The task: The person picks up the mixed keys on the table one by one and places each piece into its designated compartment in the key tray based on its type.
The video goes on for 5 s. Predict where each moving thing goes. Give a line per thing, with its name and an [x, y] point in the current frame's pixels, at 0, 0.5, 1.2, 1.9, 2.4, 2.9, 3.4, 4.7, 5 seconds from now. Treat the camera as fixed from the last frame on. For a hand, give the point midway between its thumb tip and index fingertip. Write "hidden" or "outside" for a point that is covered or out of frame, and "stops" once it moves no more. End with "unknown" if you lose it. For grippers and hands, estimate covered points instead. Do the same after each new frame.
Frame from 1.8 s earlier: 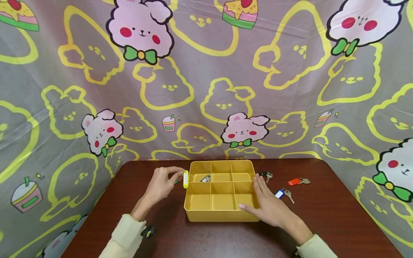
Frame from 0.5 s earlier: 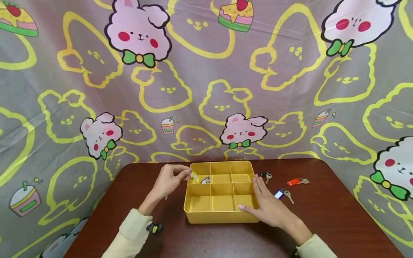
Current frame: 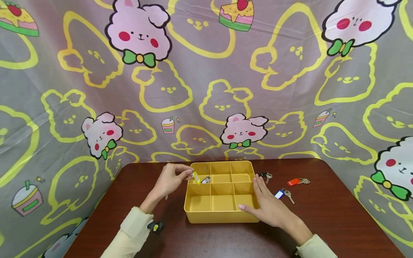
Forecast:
key with yellow tag: [196, 177] [198, 178] [200, 182] [201, 186] [203, 187] [202, 200] stops
left hand: [192, 172] [194, 173] [197, 176] [198, 181] [200, 182] [199, 180] [196, 181] [187, 176] [185, 177]

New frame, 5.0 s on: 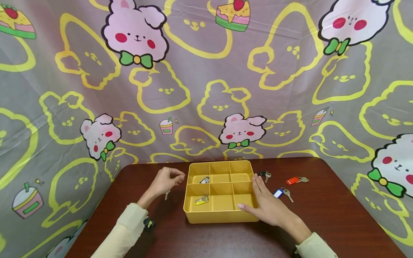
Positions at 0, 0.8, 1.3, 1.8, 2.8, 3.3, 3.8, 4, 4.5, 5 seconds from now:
key with green tag: [167, 193] [167, 193] [167, 193] [167, 193] [170, 186] stops
left hand: [184, 177] [179, 180] [175, 181] [173, 182] [169, 187] [168, 188] [167, 190] [167, 190] [166, 191] [163, 191]

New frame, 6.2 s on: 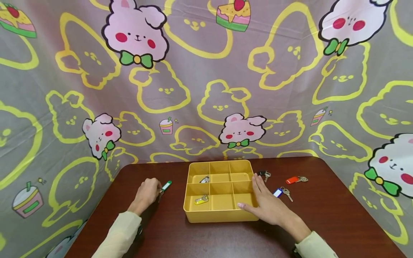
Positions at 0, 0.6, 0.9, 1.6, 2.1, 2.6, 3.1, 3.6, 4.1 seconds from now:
key with green tag: [165, 188] [166, 187] [167, 186] [168, 184] [170, 184] [170, 183] [173, 182] [175, 180] [177, 180]
left hand: [160, 191] [162, 187] [163, 186] [166, 181] [167, 180] [167, 179] [170, 177] [172, 176] [174, 175]

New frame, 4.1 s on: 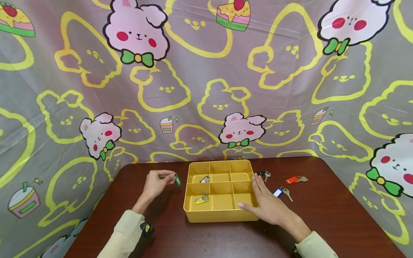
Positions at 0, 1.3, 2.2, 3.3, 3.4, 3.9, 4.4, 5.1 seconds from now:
key with green tag: [177, 179] [183, 175] [190, 171] [201, 167] [202, 166] [204, 163] [208, 161] [215, 160]
left hand: [173, 175] [178, 172] [186, 166] [197, 161] [198, 161] [201, 157] [206, 156] [213, 154]

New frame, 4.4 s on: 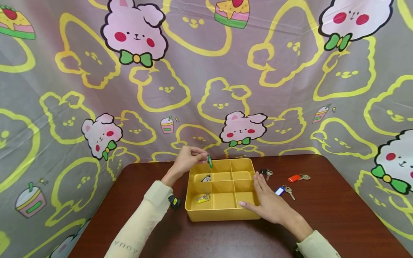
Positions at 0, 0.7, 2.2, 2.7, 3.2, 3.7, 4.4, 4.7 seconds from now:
key with green tag: [209, 161] [215, 160] [219, 159] [220, 161] [221, 162] [223, 163] [223, 177] [223, 177]
left hand: [207, 155] [213, 154] [216, 153] [217, 154] [218, 156] stops

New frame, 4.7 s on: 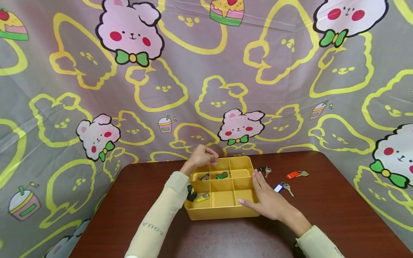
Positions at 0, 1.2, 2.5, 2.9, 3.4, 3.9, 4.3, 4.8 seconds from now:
left hand: [217, 158] [214, 159] [203, 173] [200, 178] [197, 186] stops

